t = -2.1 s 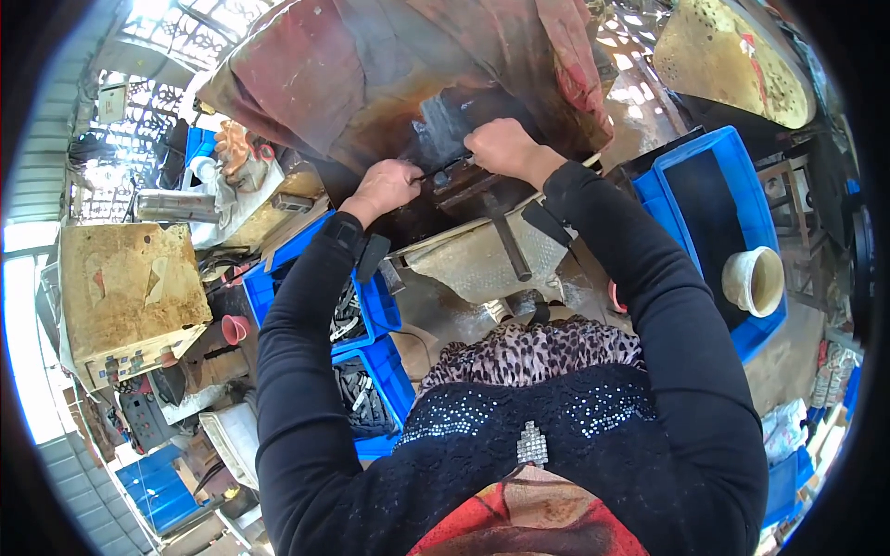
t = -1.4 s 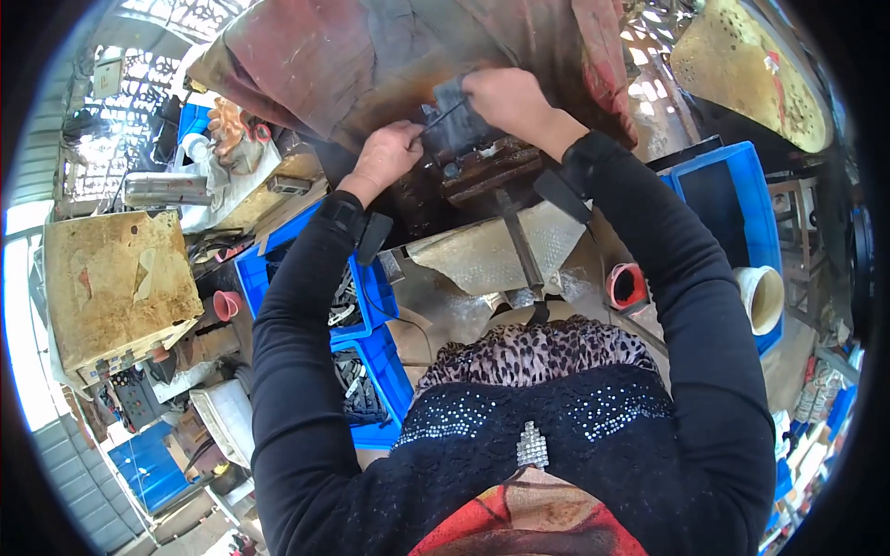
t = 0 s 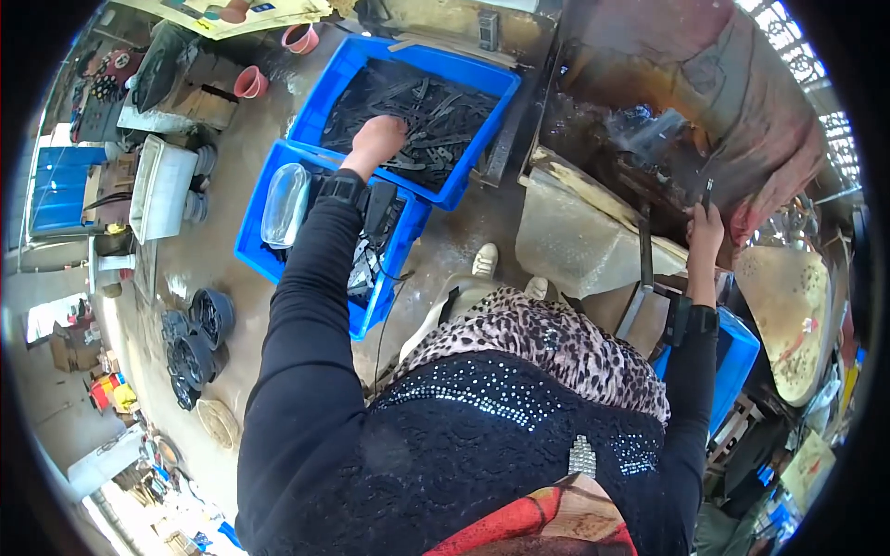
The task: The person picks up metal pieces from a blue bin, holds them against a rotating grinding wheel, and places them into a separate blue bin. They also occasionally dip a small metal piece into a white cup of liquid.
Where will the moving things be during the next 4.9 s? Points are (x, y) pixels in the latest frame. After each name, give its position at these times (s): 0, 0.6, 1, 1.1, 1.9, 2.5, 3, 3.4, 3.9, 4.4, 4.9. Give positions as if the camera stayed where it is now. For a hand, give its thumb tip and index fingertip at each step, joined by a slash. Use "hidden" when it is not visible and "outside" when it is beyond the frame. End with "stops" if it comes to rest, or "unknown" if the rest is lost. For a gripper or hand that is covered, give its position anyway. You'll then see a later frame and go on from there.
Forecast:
metal grinding jig with lever handle: (645, 215) (645, 215) (645, 215) (645, 215) (645, 215) (645, 215) (650, 194) (690, 136) (684, 100) (674, 119) (674, 119)
flat dark metal blade: hidden hidden (422, 115) (443, 81) (632, 155) (640, 163) (648, 165) hidden hidden hidden hidden
left hand: (399, 133)/(399, 132) (422, 144)/(427, 140) (414, 131)/(419, 127) (440, 86)/(450, 90) (613, 141)/(633, 151) (605, 147)/(626, 154) (618, 259)/(643, 266) (698, 152)/(711, 136) (714, 86)/(713, 65) (551, 109)/(553, 106) (405, 111)/(407, 111)
right hand: (698, 202)/(694, 202) (694, 205)/(690, 200) (699, 209)/(694, 202) (699, 213)/(697, 208) (697, 211)/(699, 213) (696, 210)/(698, 210) (699, 208)/(699, 209) (693, 214)/(692, 215) (694, 213)/(694, 218) (700, 210)/(703, 209) (702, 217)/(707, 215)

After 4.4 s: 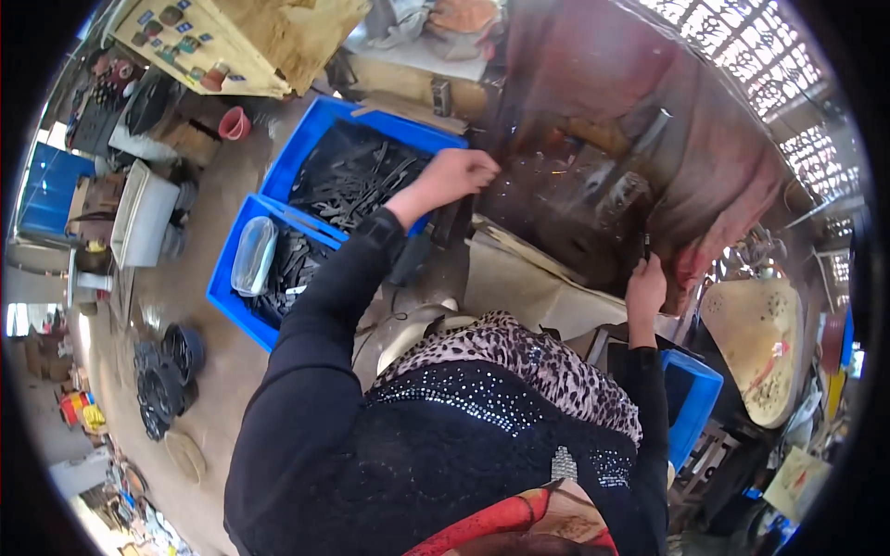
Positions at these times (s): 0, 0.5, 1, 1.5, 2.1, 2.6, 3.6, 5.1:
bunch of dark metal blades: (647, 249) (653, 255) (654, 261) (653, 258) (642, 248) (632, 248) (602, 233) (610, 61)
metal grinding jig with lever handle: (620, 170) (620, 170) (620, 170) (620, 170) (620, 170) (620, 170) (620, 170) (575, 148)
flat dark metal blade: hidden hidden hidden hidden (347, 179) (370, 168) (515, 169) (521, 171)
left hand: (491, 176)/(494, 172) (367, 172)/(369, 173) (415, 164)/(414, 157) (371, 175)/(370, 176) (350, 188)/(350, 193) (372, 178)/(377, 173) (498, 187)/(506, 177) (503, 197)/(524, 180)
right hand: (644, 259)/(648, 257) (647, 266)/(653, 262) (649, 269)/(654, 267) (648, 267)/(653, 264) (632, 255)/(629, 258) (625, 256)/(625, 260) (599, 239)/(607, 238) (610, 62)/(616, 63)

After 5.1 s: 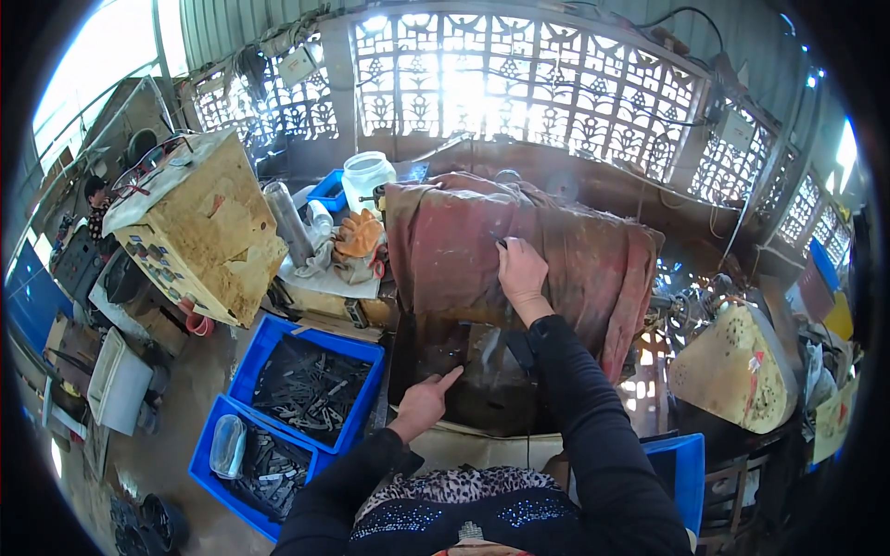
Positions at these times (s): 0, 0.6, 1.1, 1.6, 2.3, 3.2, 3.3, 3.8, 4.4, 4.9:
bunch of dark metal blades: (502, 245) (502, 243) (502, 244) (463, 228) (489, 233) (481, 400) (480, 406) (506, 383) (530, 360) (531, 363)
metal grinding jig with lever handle: (487, 341) (486, 341) (483, 341) (456, 329) (482, 336) (519, 398) (520, 405) (516, 430) (505, 430) (505, 430)
left hand: (443, 393)/(457, 374) (440, 399)/(451, 393) (442, 401)/(451, 397) (420, 394)/(428, 393) (435, 398)/(442, 398) (440, 355)/(451, 346) (441, 358)/(452, 350) (449, 369)/(444, 369) (463, 367)/(455, 369) (464, 387)/(474, 369)
right hand: (502, 246)/(508, 244) (501, 248)/(508, 244) (503, 248)/(509, 244) (476, 243)/(477, 247) (496, 247)/(501, 247) (474, 420)/(484, 418) (471, 429)/(481, 426) (464, 462)/(474, 461) (508, 362)/(505, 364) (504, 392)/(503, 384)

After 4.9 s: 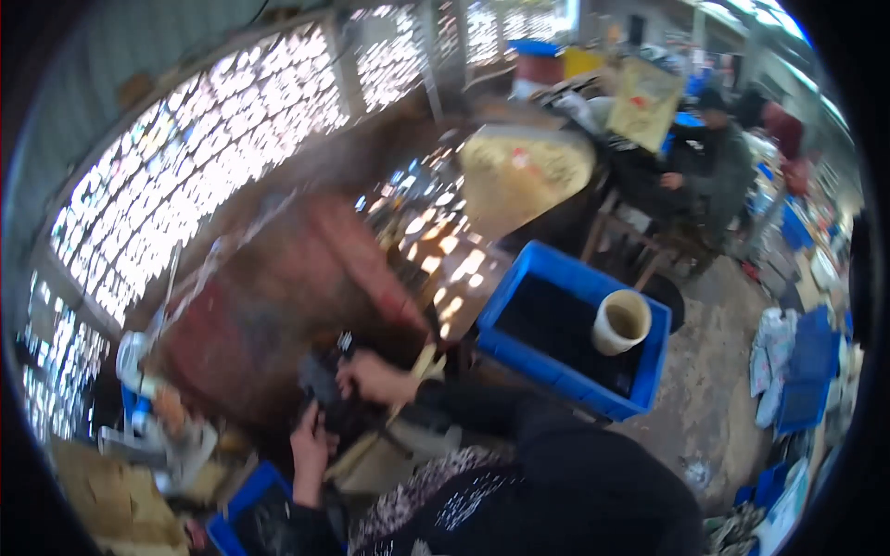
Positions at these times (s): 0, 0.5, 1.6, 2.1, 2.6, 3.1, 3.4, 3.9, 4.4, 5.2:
bunch of dark metal blades: (345, 350) (377, 340) (383, 334) (381, 335) (383, 320) (384, 316) (385, 316) (393, 310) (402, 299) (415, 305)
metal grinding jig with lever handle: (378, 428) (378, 428) (378, 428) (378, 428) (349, 412) (281, 316) (269, 295) (284, 340) (305, 357) (305, 357)
flat dark metal blade: (314, 414) (289, 397) (337, 381) (337, 383) hidden hidden hidden hidden hidden hidden
left hand: (323, 416)/(315, 398) (298, 413)/(293, 398) (324, 399)/(333, 381) (323, 406)/(332, 389) (407, 435)/(410, 424) (294, 319)/(285, 308) (281, 301)/(277, 290) (293, 338)/(287, 331) (275, 497)/(274, 491) (274, 485)/(270, 482)
right hand: (354, 388)/(346, 384) (377, 350)/(367, 342) (385, 347)/(378, 343) (386, 348)/(379, 345) (390, 334)/(389, 333) (390, 330)/(391, 329) (392, 329)/(395, 326) (399, 323)/(403, 320) (409, 311)/(416, 309) (422, 318)/(427, 316)

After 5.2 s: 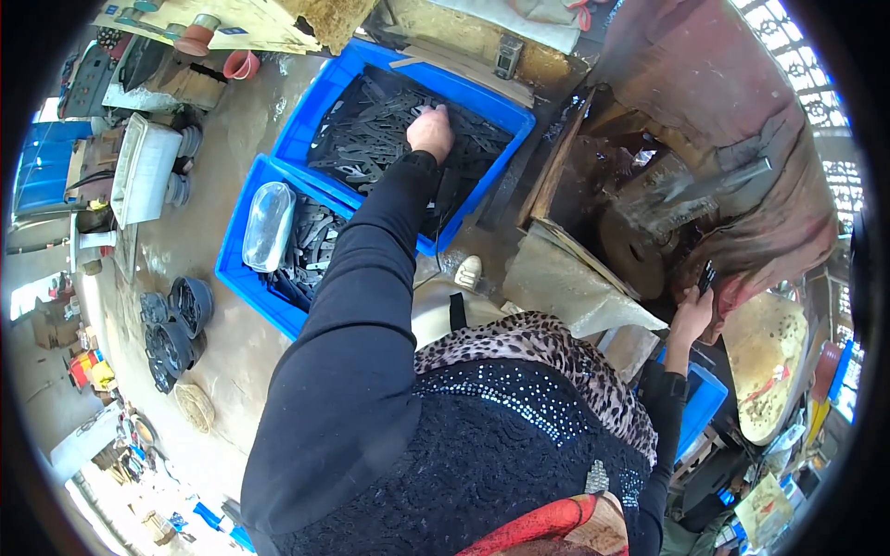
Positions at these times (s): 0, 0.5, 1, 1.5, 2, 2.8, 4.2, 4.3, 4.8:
bunch of dark metal blades: (705, 278) (704, 280) (707, 280) (708, 278) (707, 282) (705, 280) (712, 228) (723, 199) (737, 89)
flat dark metal blade: hidden hidden hidden hidden hidden (429, 116) (590, 146) (604, 153) (596, 156)
left hand: (440, 122)/(439, 115) (441, 130)/(441, 121) (443, 158)/(462, 128) (424, 176)/(437, 149) (410, 191)/(415, 164) (435, 133)/(429, 131) (574, 148)/(584, 137) (592, 168)/(599, 162) (592, 180)/(592, 172)
right hand: (695, 287)/(694, 289) (697, 289)/(697, 291) (697, 289)/(699, 290) (698, 289)/(700, 289) (698, 292)/(700, 290) (697, 290)/(699, 291) (701, 232)/(700, 240) (715, 207)/(716, 215) (735, 98)/(743, 100)

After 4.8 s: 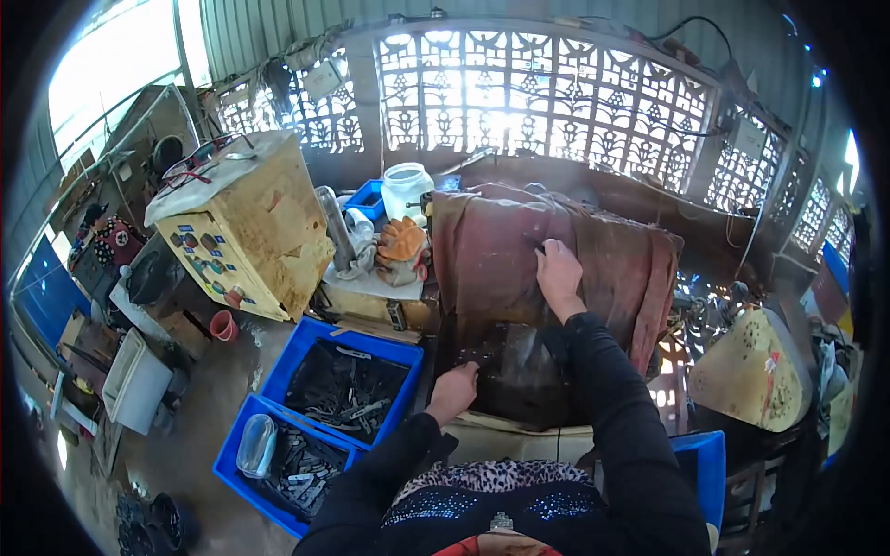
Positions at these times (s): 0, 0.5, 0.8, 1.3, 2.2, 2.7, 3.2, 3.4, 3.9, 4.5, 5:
bunch of dark metal blades: (538, 246) (533, 253) (533, 253) (534, 252) (534, 252) (535, 253) (534, 252) (537, 253) (541, 263) (508, 439) (498, 458)
metal grinding jig with lever handle: (523, 345) (527, 341) (530, 338) (530, 336) (531, 337) (531, 336) (529, 338) (527, 341) (527, 352) (537, 400) (538, 413)
flat dark metal blade: (473, 360) (474, 368) (473, 369) (476, 369) (473, 374) (471, 375) (470, 375) (469, 375) (473, 366) (488, 356) (501, 364)
left hand: (476, 378)/(475, 373) (474, 385)/(476, 379) (472, 388)/(475, 381) (471, 391)/(479, 380) (472, 394)/(478, 392) (471, 395)/(476, 393) (470, 396)/(476, 394) (471, 394)/(476, 393) (471, 385)/(476, 383) (475, 369)/(486, 365) (489, 380)/(486, 379)
right hand: (540, 253)/(547, 249) (537, 260)/(542, 255) (538, 261)/(543, 254) (539, 262)/(544, 255) (540, 261)/(545, 255) (540, 261)/(545, 255) (540, 262)/(546, 255) (540, 261)/(544, 255) (545, 271)/(550, 266) (526, 443)/(523, 430) (518, 462)/(517, 452)

